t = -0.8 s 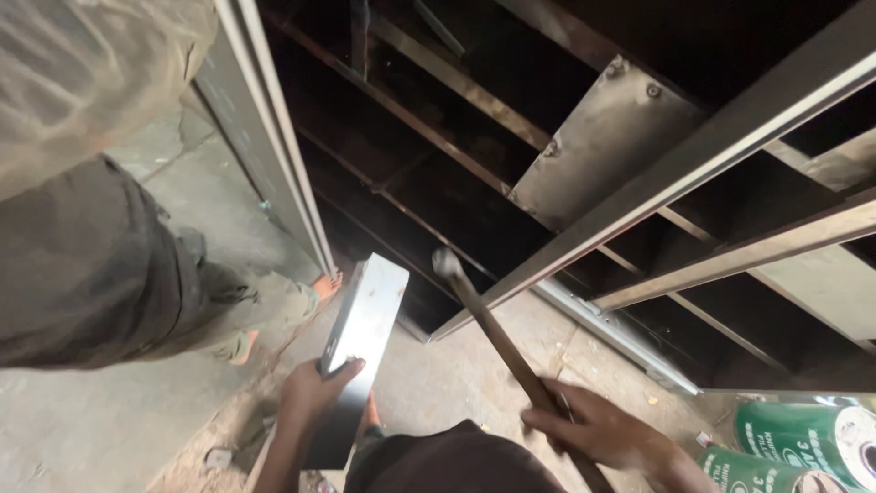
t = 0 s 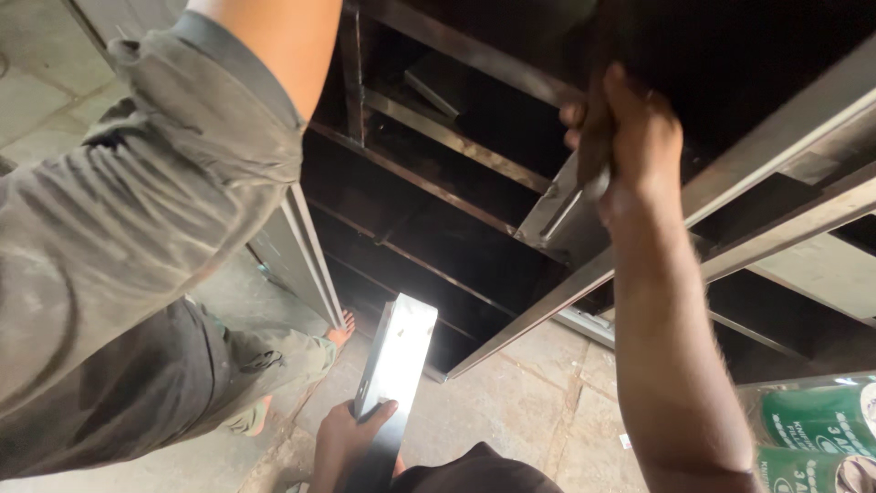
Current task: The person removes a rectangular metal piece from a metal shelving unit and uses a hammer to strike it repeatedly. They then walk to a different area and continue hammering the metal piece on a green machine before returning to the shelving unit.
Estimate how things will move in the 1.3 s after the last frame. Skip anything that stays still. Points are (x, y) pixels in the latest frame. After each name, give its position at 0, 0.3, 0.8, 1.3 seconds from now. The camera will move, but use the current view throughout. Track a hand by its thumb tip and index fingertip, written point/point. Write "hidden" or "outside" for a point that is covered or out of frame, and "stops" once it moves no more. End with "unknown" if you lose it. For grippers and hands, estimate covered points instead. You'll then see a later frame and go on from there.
rectangular metal piece: (390, 383) (379, 385) (401, 375) (427, 345)
wooden-handled hammer: (598, 103) (572, 104) (572, 125) (572, 125)
left hand: (393, 406)/(373, 417) (384, 416)/(355, 413) (373, 412)/(334, 399) (394, 345)/(324, 311)
right hand: (623, 65)/(593, 89) (588, 81)/(567, 99) (478, 415)/(495, 370) (515, 425)/(532, 440)

